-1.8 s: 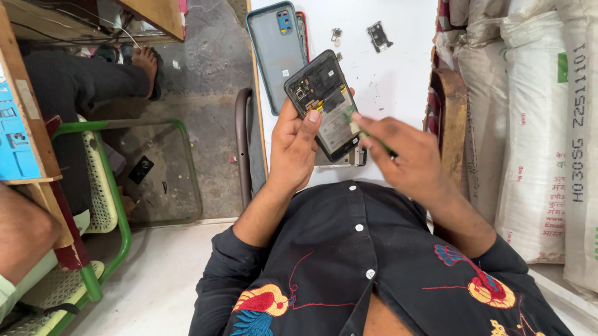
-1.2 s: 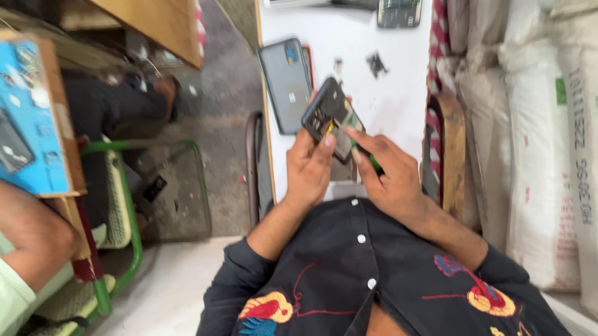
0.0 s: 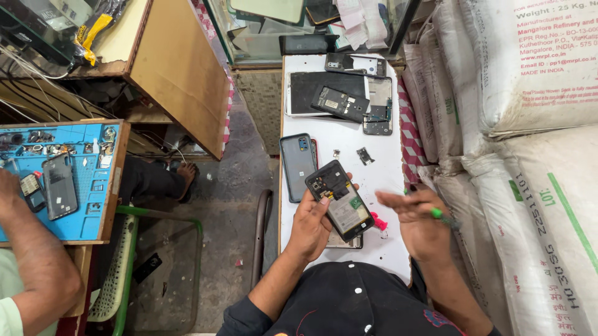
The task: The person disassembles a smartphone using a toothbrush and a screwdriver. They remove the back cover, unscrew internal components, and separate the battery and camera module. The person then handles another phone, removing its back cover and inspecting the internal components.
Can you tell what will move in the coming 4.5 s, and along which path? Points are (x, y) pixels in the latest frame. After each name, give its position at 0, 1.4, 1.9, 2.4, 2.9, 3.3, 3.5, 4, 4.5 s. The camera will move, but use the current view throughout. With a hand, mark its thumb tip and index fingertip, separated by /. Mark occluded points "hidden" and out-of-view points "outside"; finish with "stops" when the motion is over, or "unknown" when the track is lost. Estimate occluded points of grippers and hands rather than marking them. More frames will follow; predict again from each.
opened black smartphone with exposed battery: (339, 201) (395, 171) (387, 172) (376, 168) (343, 176) (337, 179) (347, 188) (351, 195) (359, 206)
green and black screwdriver: (437, 215) (420, 193) (413, 192) (405, 186) (369, 191) (387, 185) (388, 176) (389, 183) (397, 181)
right hand: (422, 208)/(407, 194) (402, 183)/(401, 180) (396, 187)/(412, 175) (386, 180)/(391, 170) (352, 186)/(349, 180) (352, 190)/(365, 164) (352, 190)/(356, 172) (354, 195)/(360, 177) (370, 185)/(374, 177)

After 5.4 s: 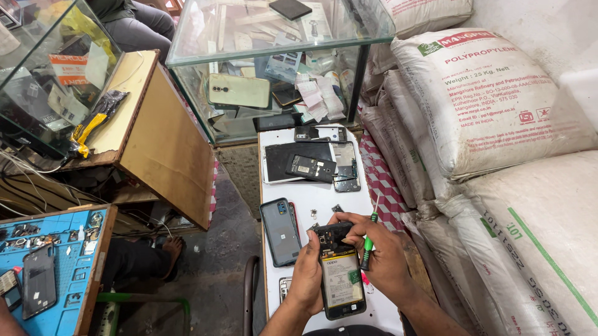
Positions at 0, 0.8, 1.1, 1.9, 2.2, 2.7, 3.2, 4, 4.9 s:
green and black screwdriver: (370, 236) (379, 253) (378, 257) (376, 251) (374, 253) (371, 273) (400, 294) (392, 286) (380, 283)
left hand: (309, 233)/(344, 235) (307, 235)/(342, 222) (312, 239)/(344, 226) (317, 239)/(348, 230) (313, 238)/(344, 228) (310, 239)/(340, 225) (305, 241)/(340, 221) (306, 244)/(344, 226) (316, 241)/(331, 234)
right hand: (345, 237)/(350, 237) (348, 274)/(351, 241) (351, 270)/(352, 252) (349, 255)/(353, 247) (351, 258)/(350, 250) (347, 288)/(340, 264) (412, 299)/(370, 268) (372, 279)/(373, 262) (359, 287)/(359, 284)

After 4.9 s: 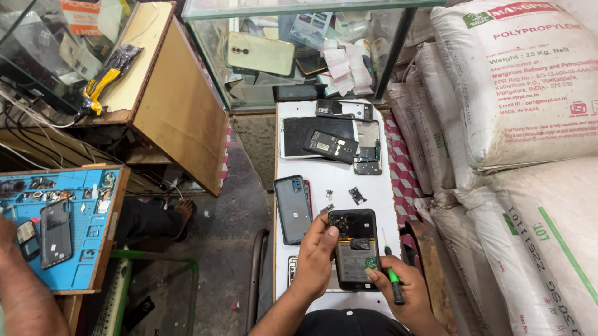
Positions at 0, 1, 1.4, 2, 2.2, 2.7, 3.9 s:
opened black smartphone with exposed battery: (355, 250) (331, 246) (332, 252) (359, 248) (361, 251) (354, 269) (352, 269)
green and black screwdriver: (392, 273) (417, 277) (419, 271) (393, 259) (400, 258) stops
left hand: (331, 224)/(347, 218) (294, 224)/(357, 212) (296, 229)/(362, 221) (372, 269)/(355, 218) (375, 273)/(349, 219) (352, 249)/(344, 239) (345, 248)/(343, 241)
right hand: (369, 274)/(369, 271) (402, 285)/(391, 265) (406, 273)/(393, 259) (370, 262)/(373, 236) (378, 253)/(373, 233) (372, 257)/(371, 236) (371, 256)/(368, 237)

